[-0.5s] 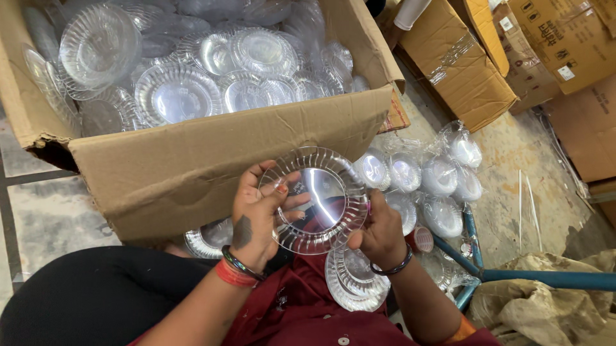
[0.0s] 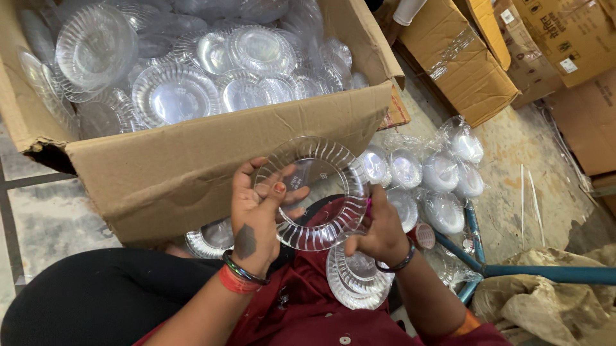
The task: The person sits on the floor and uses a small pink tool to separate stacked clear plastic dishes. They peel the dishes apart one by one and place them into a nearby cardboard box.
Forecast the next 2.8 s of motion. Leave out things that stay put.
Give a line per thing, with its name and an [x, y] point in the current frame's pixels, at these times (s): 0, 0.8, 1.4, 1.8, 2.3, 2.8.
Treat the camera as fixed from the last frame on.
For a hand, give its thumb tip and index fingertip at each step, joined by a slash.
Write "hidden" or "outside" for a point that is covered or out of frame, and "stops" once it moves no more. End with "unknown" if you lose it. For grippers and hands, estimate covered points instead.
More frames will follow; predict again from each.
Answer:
clear plastic plate with fluted rim: [310, 194] [312, 194] [281, 224] [278, 181] [296, 177] [301, 178]
small pink tool: [368, 205] [364, 205] [353, 165] [357, 162] [346, 160] [337, 161]
large open cardboard box of plastic dishes: [205, 111] [205, 111] [205, 111] [206, 89] [225, 77] [232, 68]
left hand: [282, 183]/[265, 161] [281, 195]/[265, 180] [270, 196]/[275, 192] [242, 177]/[238, 177] [270, 198]/[251, 169] [248, 196]/[246, 191]
right hand: [349, 249]/[359, 196] [346, 230]/[353, 198] [337, 169]/[346, 156] [319, 156]/[302, 138] [313, 155]/[299, 135] [308, 159]/[300, 137]

